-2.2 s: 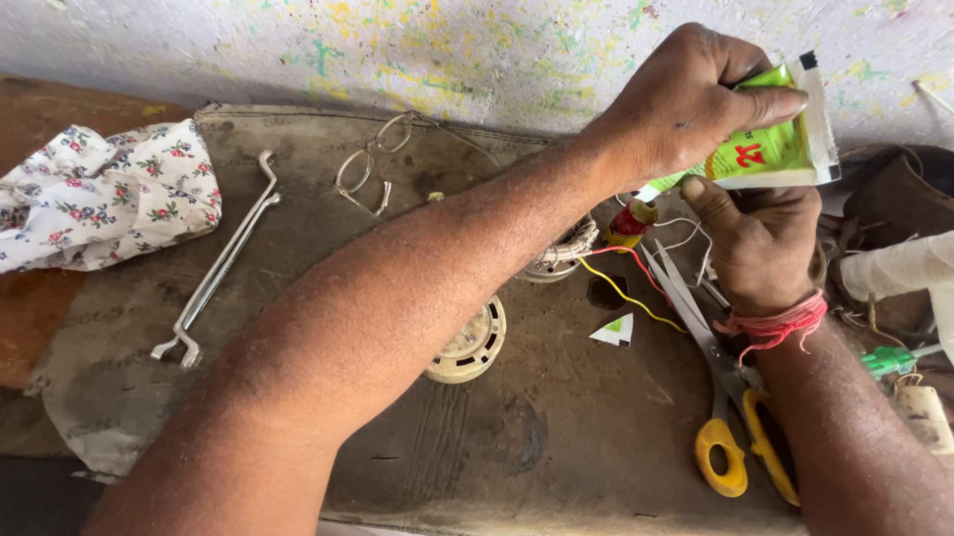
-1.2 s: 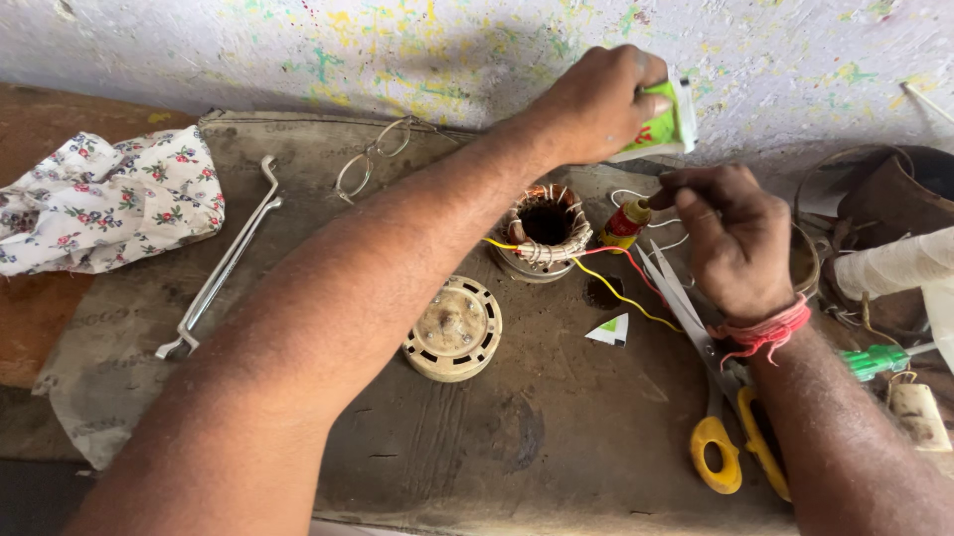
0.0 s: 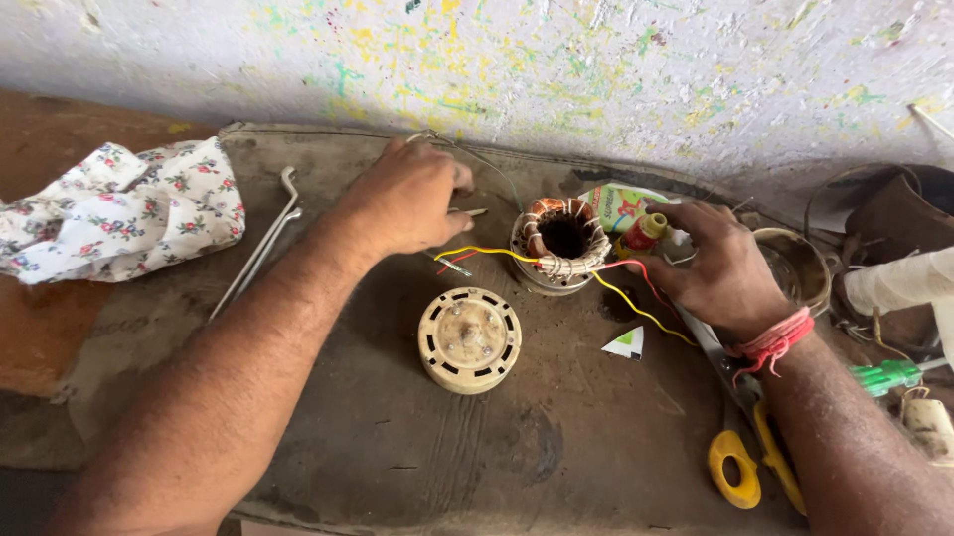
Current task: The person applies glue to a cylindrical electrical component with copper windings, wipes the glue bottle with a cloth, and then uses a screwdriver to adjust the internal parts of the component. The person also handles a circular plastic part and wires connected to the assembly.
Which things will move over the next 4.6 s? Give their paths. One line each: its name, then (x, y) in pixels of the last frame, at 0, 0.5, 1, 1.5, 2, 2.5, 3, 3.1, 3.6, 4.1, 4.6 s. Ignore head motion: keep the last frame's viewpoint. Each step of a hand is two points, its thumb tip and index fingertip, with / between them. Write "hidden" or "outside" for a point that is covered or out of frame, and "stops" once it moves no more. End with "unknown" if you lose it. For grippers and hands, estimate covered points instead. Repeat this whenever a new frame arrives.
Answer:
small red and yellow bottle: (639, 237) (705, 210) (692, 225) (689, 236) (691, 238) (687, 234) (694, 234) (694, 233) (692, 225) stops
cream nozzle cap: (468, 213) (517, 111) (676, 192) (662, 199) (665, 204) (669, 213) (665, 211) (664, 212) (651, 207) (662, 209) (715, 185)
white floral cloth: (125, 211) (125, 211) (125, 211) (125, 211) (125, 211) (125, 211) (125, 211) (125, 211) (125, 211) (125, 211) (148, 216)
left hand: (463, 225)/(461, 192) (527, 138)/(532, 99) (697, 223)/(665, 193) (702, 207)/(667, 197) (701, 228)/(701, 176) (679, 224)/(700, 189) (690, 225)/(662, 213) (684, 224)/(664, 209) (686, 216)/(653, 207) (700, 225)/(673, 201) (247, 139)/(172, 93)
right hand: (634, 266)/(654, 210) (703, 219)/(707, 196) (672, 256)/(685, 215) (664, 266)/(682, 214) (670, 268)/(687, 218) (664, 266)/(684, 223) (664, 267)/(688, 223) (660, 263)/(689, 221) (654, 253)/(689, 188) (667, 256)/(688, 206) (691, 230)/(704, 201)

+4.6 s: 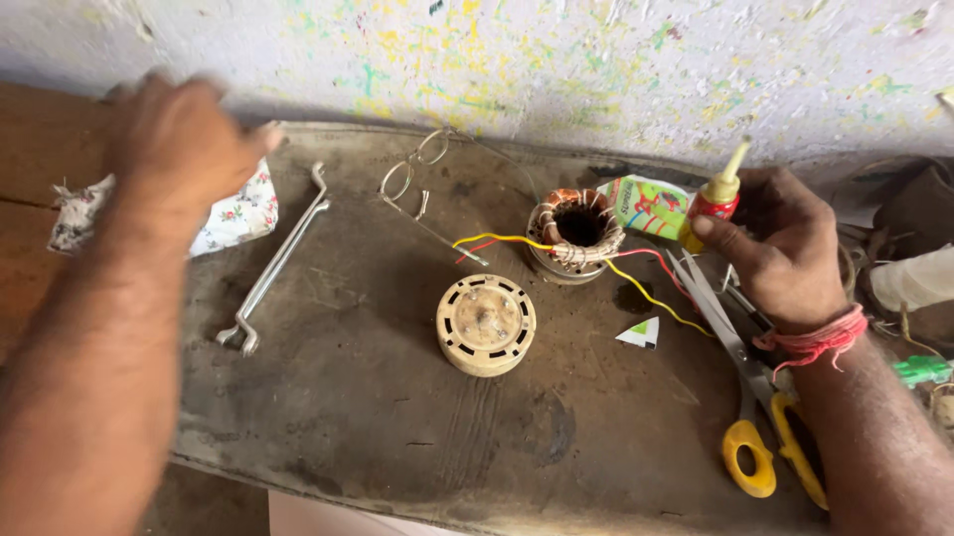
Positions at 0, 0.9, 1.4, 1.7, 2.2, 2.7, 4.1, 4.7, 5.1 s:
small red and yellow bottle: (708, 216) (605, 369) (605, 363) (605, 363) (605, 363) (635, 371) hidden (664, 425) (652, 406)
cream nozzle cap: (726, 177) (626, 344) (624, 336) (624, 336) (624, 336) (642, 310) (646, 335) (636, 357) (613, 343)
white floral cloth: (194, 208) (416, 487) (641, 451) (651, 468) (657, 507) (741, 416) (660, 446) (691, 444) (688, 445)
left hand: (279, 140)/(214, 98) (338, 341)/(345, 309) outside outside (585, 514)/(585, 483) (659, 326)/(629, 322) (659, 360)/(669, 357) (627, 344)/(644, 346) (658, 418)/(659, 359)
right hand: (704, 223)/(717, 194) (602, 370)/(617, 328) (680, 509)/(674, 429) (677, 511)/(661, 460) (660, 534)/(648, 482) (744, 427)/(761, 374) (651, 465)/(677, 367) (741, 414)/(718, 362) (697, 446)/(704, 371)

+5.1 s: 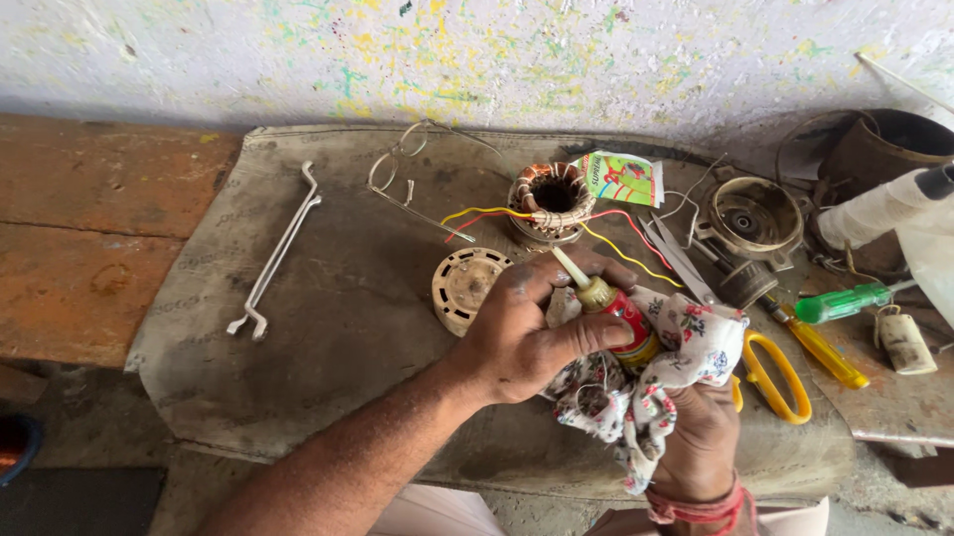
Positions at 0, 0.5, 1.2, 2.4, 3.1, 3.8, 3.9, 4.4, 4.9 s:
small red and yellow bottle: (623, 328) (602, 306) (612, 335) (594, 319) (637, 273) hidden hidden hidden (699, 283)
cream nozzle cap: (587, 284) (575, 254) (621, 308) hidden (695, 234) (672, 223) (667, 221) (650, 214) (732, 226)
white floral cloth: (660, 372) (715, 327) (662, 326) (677, 320) (675, 322) (637, 274) (615, 299) (653, 289) (734, 290)
left hand: (629, 337)/(626, 294) (605, 307)/(608, 251) (635, 370)/(628, 293) (605, 361)/(614, 292) (632, 325)/(606, 278) (603, 323)/(616, 301) (581, 293)/(609, 285) (619, 317)/(640, 310) (639, 374)/(639, 337)
right hand: (670, 377)/(671, 316) (728, 334)/(711, 315) (660, 320)/(662, 289) (670, 324)/(666, 322) (649, 335)/(648, 296) (614, 348)/(622, 286) (600, 368)/(603, 321) (648, 335)/(667, 282) (725, 304)/(754, 253)

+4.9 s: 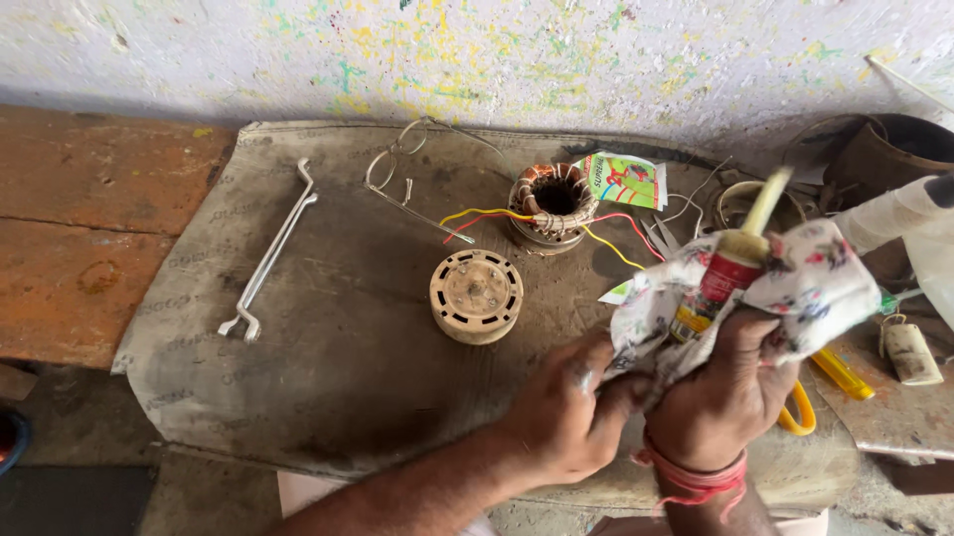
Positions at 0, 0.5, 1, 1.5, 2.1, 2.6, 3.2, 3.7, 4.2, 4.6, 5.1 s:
small red and yellow bottle: (715, 289) (662, 278) hidden hidden (638, 300) (626, 294) (593, 308) (592, 306) (600, 372) (621, 352) (593, 335)
cream nozzle cap: (751, 229) (665, 234) (597, 237) (597, 271) (588, 266) (610, 275) (627, 276) (639, 277) (636, 288) (634, 297) (631, 309)
white floral cloth: (753, 298) (689, 308) (638, 331) (671, 326) (710, 313) (668, 355) (653, 307) (736, 305) (685, 365) (703, 330) (694, 330)
left hand: (648, 382)/(649, 344) (571, 309)/(545, 267) (634, 290)/(628, 287) (639, 296)/(643, 294) (605, 290)/(622, 256) (642, 315)/(631, 239) (604, 327)/(615, 280) (620, 328)/(603, 273) (604, 338)/(638, 348) (638, 381)/(635, 312) (630, 359)/(614, 295)
right hand: (743, 312)/(775, 259) (675, 309)/(717, 297) (626, 366)/(641, 328) (693, 329)/(686, 322) (694, 326)/(691, 285) (654, 340)/(658, 309) (637, 312)/(629, 300) (759, 278)/(789, 256) (651, 370)/(647, 324) (653, 320)/(657, 315) (689, 334)/(693, 295)

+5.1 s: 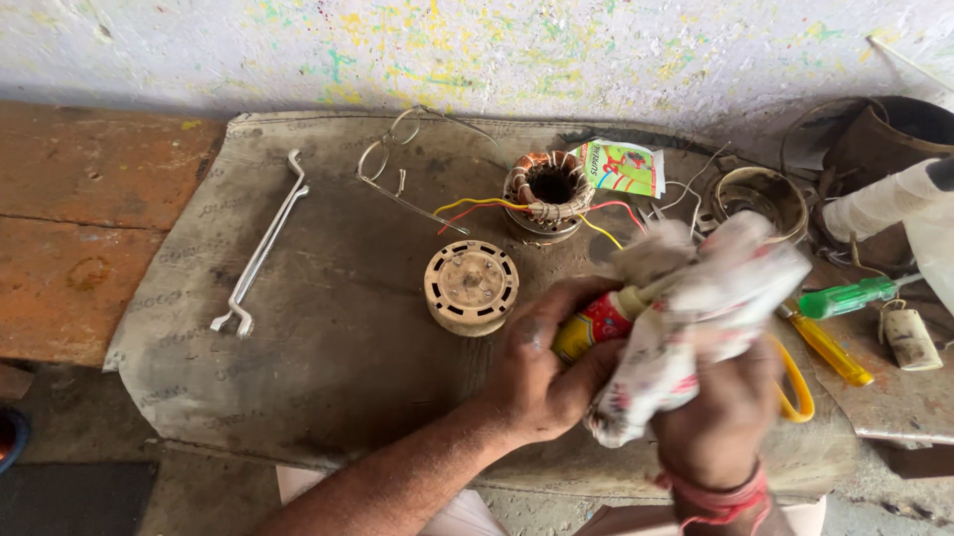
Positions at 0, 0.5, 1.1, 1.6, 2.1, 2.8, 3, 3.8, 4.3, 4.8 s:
small red and yellow bottle: (595, 326) (597, 349) (584, 349) (577, 323) (602, 305) (585, 287) (583, 290) (577, 299) (577, 304) (525, 327)
cream nozzle cap: (634, 299) hidden hidden (606, 284) (614, 273) (581, 250) (574, 256) (540, 240) (565, 265) (507, 275)
white floral cloth: (698, 320) (664, 341) (636, 317) (755, 306) (637, 318) (675, 333) (604, 306) (612, 354) (621, 350) (610, 343)
left hand: (633, 350)/(616, 285) (627, 367)/(645, 335) (614, 367)/(612, 303) (602, 339)/(595, 273) (601, 308)/(626, 273) (607, 288)/(614, 236) (565, 264)/(612, 255) (556, 264)/(582, 252) (622, 305)/(608, 288) (569, 335)/(553, 301)
right hand: (693, 324)/(696, 284) (659, 321)/(662, 306) (645, 317)/(651, 283) (839, 257)/(844, 241) (641, 342)/(647, 279) (695, 317)/(720, 301) (580, 340)/(613, 276) (628, 387)/(627, 355) (586, 358)/(617, 310) (647, 345)/(649, 314)

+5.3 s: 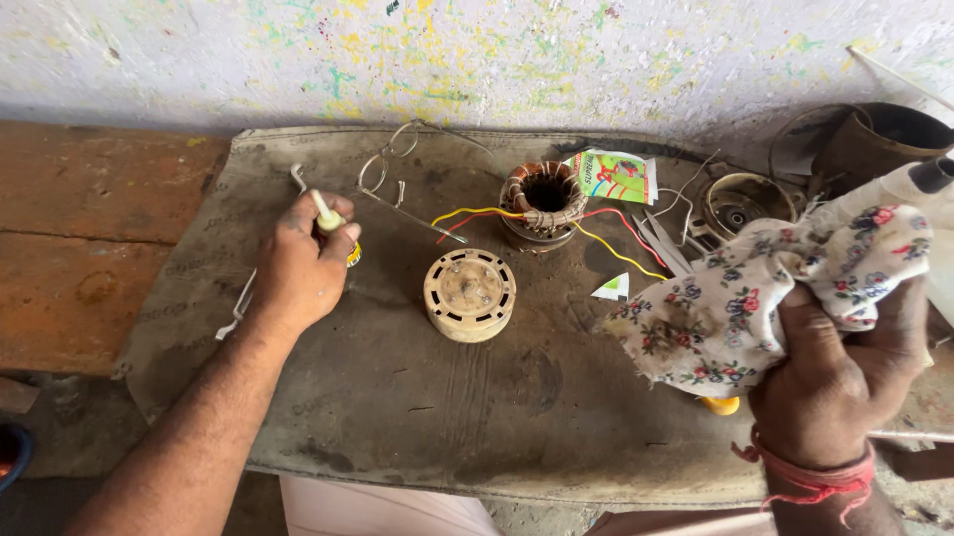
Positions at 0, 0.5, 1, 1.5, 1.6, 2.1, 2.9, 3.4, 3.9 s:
white floral cloth: (753, 298) (657, 343) (672, 355) (666, 320) (652, 314) (626, 386) (542, 402) (590, 296) (747, 262)
left hand: (352, 227)/(340, 211) (549, 366)/(573, 354) (645, 450)/(688, 393) (621, 389)/(653, 317) (617, 375)/(652, 306) (589, 442)/(622, 426) (562, 499)/(553, 428) (571, 345)/(581, 341) (603, 318)/(618, 262)
right hand: (793, 288)/(851, 234) (687, 374)/(698, 316) (654, 369)/(681, 323) (663, 332)/(676, 275) (645, 341)/(636, 292) (605, 408)/(560, 370) (579, 401)/(549, 320) (594, 339)/(600, 295) (757, 280)/(821, 215)

